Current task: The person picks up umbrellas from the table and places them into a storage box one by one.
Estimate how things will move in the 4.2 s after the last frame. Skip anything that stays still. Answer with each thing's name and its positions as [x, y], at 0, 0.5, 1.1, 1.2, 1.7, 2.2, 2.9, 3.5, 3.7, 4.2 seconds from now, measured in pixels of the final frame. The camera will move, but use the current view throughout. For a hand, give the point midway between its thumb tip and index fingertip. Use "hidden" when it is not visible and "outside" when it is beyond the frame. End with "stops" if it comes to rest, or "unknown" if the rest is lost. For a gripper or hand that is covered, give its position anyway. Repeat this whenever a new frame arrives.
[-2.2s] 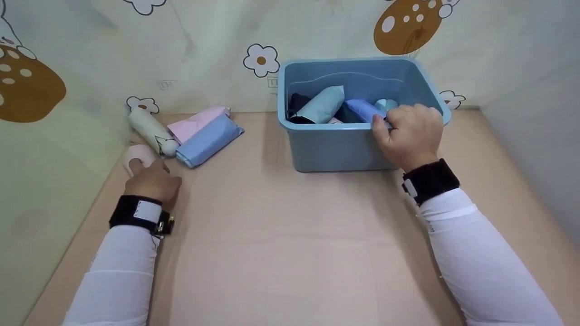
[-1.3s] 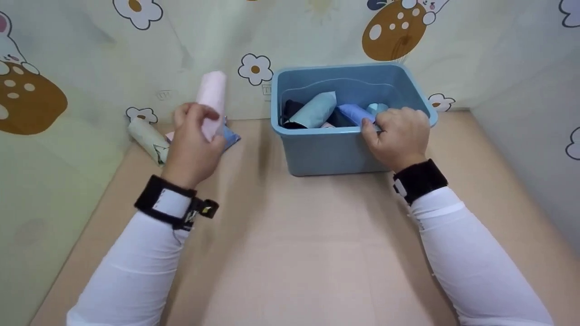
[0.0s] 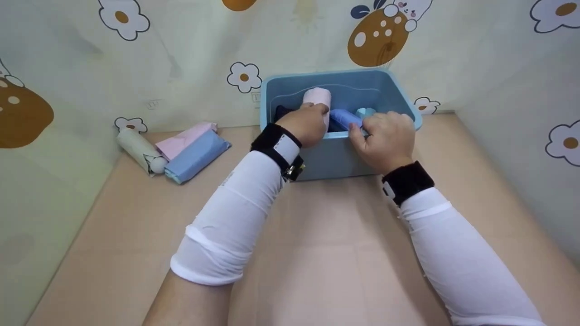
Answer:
pale pink folded umbrella: [317, 102] [330, 108] stops
blue folded umbrella: [198, 157] [198, 157] [198, 157] [198, 157] [198, 157] [198, 152] [205, 153] [208, 134] [213, 119] [231, 97]
left hand: [323, 116] [336, 121] [267, 102] [243, 106] [206, 162] [198, 165] [198, 164] [202, 142] [206, 127] [222, 108]

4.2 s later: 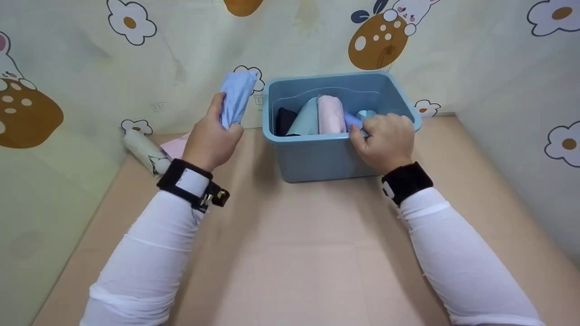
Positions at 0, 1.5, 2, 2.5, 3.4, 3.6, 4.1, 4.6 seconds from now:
blue folded umbrella: [236, 99] [333, 87] [347, 97] [351, 101] [364, 109] stops
left hand: [226, 110] [323, 96] [345, 103] [355, 114] [344, 130] [346, 118] [247, 111] [186, 158]

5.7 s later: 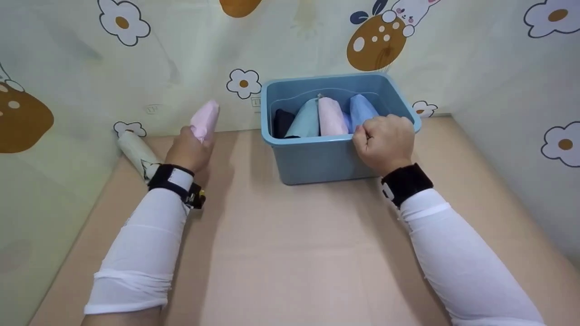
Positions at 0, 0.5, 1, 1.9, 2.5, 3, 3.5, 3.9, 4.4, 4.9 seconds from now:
pink folded umbrella with dark trim: [204, 121] [257, 94] [284, 87] [299, 96] [289, 101] [290, 101] [289, 100] [293, 100] [286, 116] [286, 116]
left hand: [198, 138] [246, 110] [272, 100] [289, 102] [298, 109] [298, 111] [298, 111] [297, 112] [285, 112] [234, 119]

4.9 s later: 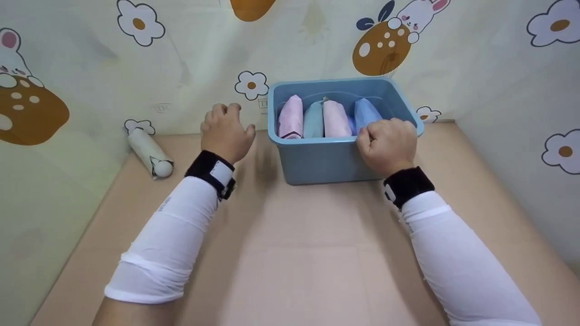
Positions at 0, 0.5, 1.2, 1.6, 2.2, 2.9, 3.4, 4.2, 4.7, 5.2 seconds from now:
pale green folded umbrella: [150, 152] [150, 152] [148, 147] [148, 146] [149, 147] [186, 102] [258, 87] [331, 90] [338, 96] [346, 97]
left hand: [241, 118] [177, 147] [159, 162] [166, 168] [154, 167] [179, 132] [242, 119] [327, 111] [340, 114] [351, 117]

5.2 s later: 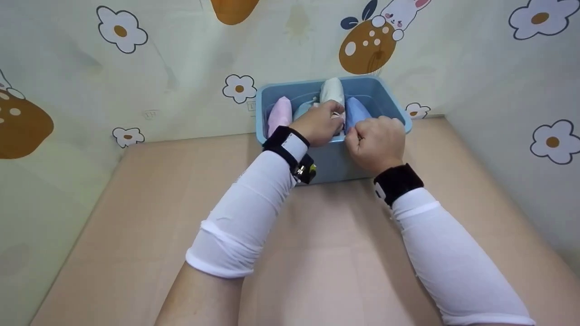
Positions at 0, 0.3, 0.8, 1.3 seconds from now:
pale green folded umbrella: [333, 97] [348, 108] stops
left hand: [339, 116] [343, 123] [325, 135] [292, 143]

